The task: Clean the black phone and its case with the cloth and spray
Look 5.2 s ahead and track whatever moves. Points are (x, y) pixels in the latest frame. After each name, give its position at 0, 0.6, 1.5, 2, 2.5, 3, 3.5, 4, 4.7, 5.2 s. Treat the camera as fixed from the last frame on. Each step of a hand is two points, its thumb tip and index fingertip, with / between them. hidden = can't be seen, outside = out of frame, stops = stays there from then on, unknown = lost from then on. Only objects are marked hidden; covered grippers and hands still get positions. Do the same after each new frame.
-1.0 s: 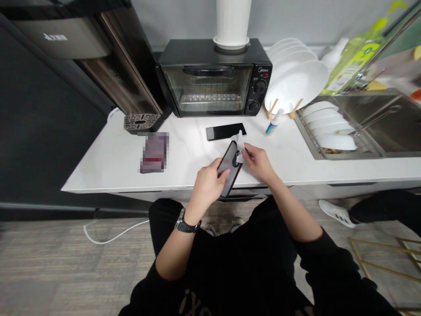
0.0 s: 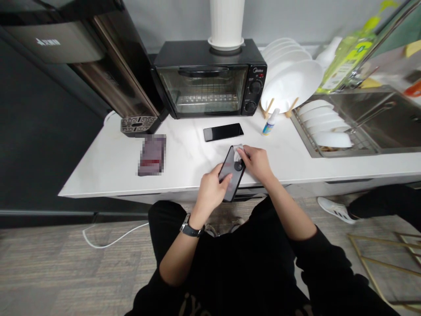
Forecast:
dark phone case: (231, 173) (231, 173) (226, 160) stops
black smartphone: (224, 133) (224, 133) (225, 132) (223, 132) (212, 135) (221, 160) (224, 160) (227, 158) stops
light grey cleaning cloth: (238, 153) (238, 153) (239, 148) (234, 151) (243, 141) (238, 145) (243, 143) (208, 166) (208, 167) (206, 161)
left hand: (230, 175)/(231, 167) (229, 173)/(230, 165) (217, 143)/(213, 128) (218, 140)/(214, 134) (203, 138)/(201, 145) (209, 166)/(204, 157) (217, 178)/(207, 154) (211, 175)/(205, 152) stops
right hand: (237, 149)/(241, 158) (237, 147)/(244, 158) (244, 146)/(238, 149) (237, 150)/(234, 150) (248, 141)/(245, 148) (243, 145)/(239, 144) (249, 146)/(245, 141) (207, 185)/(201, 171) (211, 182)/(206, 165) (200, 182)/(201, 162)

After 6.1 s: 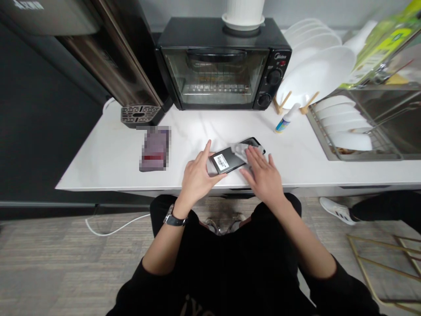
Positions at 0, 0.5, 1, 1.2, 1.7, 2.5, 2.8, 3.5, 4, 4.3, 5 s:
black smartphone: (234, 156) (237, 154) (241, 154) (239, 155) (241, 154) (238, 153) (234, 156) (232, 156) (235, 155) (241, 150) (239, 151)
light grey cleaning cloth: (241, 151) (218, 166) (218, 162) (220, 168) (218, 164) (218, 168) (245, 151) (241, 149) (246, 151) (220, 161) (220, 170)
left hand: (224, 173)/(210, 140) (217, 172)/(210, 140) (221, 173)/(211, 140) (221, 174)/(211, 139) (220, 173)/(210, 140) (217, 172)/(218, 153) stops
right hand: (237, 171)/(242, 149) (211, 190)/(209, 166) (212, 181)/(216, 156) (218, 191)/(218, 165) (211, 181)/(215, 156) (215, 184)/(216, 159) (241, 159)/(251, 141) (233, 159)/(243, 139) (238, 164)/(247, 142) (211, 174)/(216, 150) (211, 190)/(216, 160)

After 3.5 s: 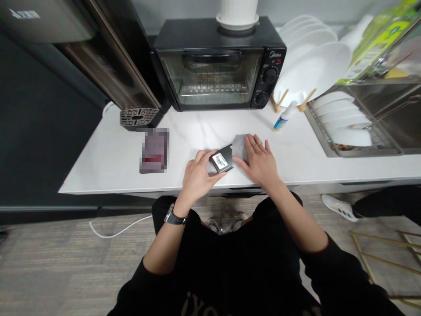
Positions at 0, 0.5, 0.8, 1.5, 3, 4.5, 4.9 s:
black smartphone: (232, 155) (234, 154) (240, 149) (238, 150) (228, 156) (237, 151) (236, 152)
light grey cleaning cloth: (240, 148) (245, 150) (219, 160) (220, 169) (239, 150) (219, 169) (228, 155)
left hand: (224, 172)/(218, 152) (224, 171)/(219, 151) (218, 171)/(217, 151) (216, 171)/(218, 151) (223, 172)/(219, 152) (214, 173)/(216, 152) (221, 172)/(217, 152)
right hand: (232, 159)/(242, 138) (237, 163)/(246, 141) (211, 173)/(215, 150) (210, 190)/(215, 159) (229, 163)/(239, 141) (211, 183)/(215, 157) (219, 163)/(231, 142)

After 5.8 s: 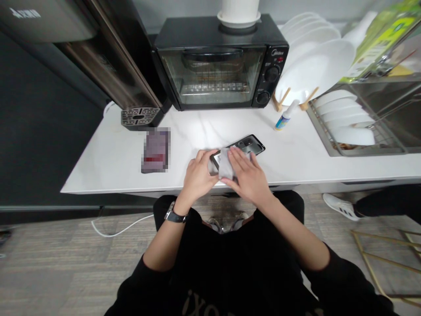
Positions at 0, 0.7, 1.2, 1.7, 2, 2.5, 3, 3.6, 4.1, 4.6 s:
light grey cleaning cloth: (227, 163) (236, 158) (224, 169) (216, 166) (246, 156) (234, 166) (219, 167) (223, 161) (213, 169) (215, 161)
left hand: (219, 172)/(217, 152) (222, 172)/(218, 152) (218, 173)/(218, 153) (215, 172)/(215, 150) (225, 173)/(214, 146) stops
right hand: (221, 177)/(228, 151) (227, 175)/(238, 146) (213, 187)/(222, 156) (204, 180)/(213, 153) (234, 162)/(246, 138) (226, 176)/(232, 150) (211, 177)/(217, 152) (217, 170)/(224, 145) (200, 189)/(208, 156) (208, 179)/(217, 153)

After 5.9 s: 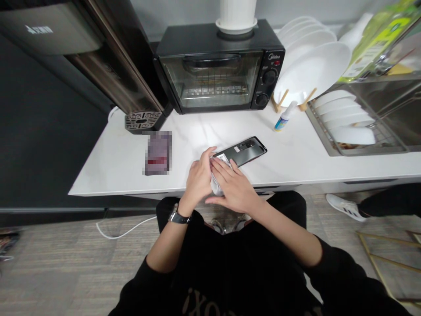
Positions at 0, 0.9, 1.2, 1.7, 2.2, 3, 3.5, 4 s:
light grey cleaning cloth: (216, 180) (242, 147) (217, 174) (233, 150) (237, 150) (235, 152) (241, 150) (245, 151)
left hand: (220, 172)/(216, 148) (228, 172)/(217, 148) (220, 171)/(216, 148) (226, 172)/(216, 148) (226, 172)/(216, 147) stops
right hand: (208, 198)/(211, 164) (235, 160)/(246, 136) (208, 191)/(211, 161) (234, 157)/(235, 140) (234, 163)/(239, 143) (228, 167)/(235, 145) (230, 162)/(241, 141) (253, 152)/(252, 139)

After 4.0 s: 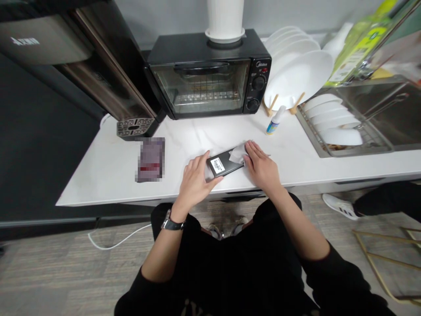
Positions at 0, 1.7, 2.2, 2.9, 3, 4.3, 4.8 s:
black smartphone: (229, 160) hidden (233, 153) (235, 149) (225, 160) stops
light grey cleaning cloth: (239, 154) (199, 183) (203, 177) (208, 166) (233, 151) (234, 154) (238, 150)
right hand: (246, 156)/(245, 142) (194, 195)/(192, 170) (205, 179)/(201, 165) (214, 170)/(208, 160) (233, 153)/(227, 148) (237, 161)/(228, 144) (243, 155)/(233, 140)

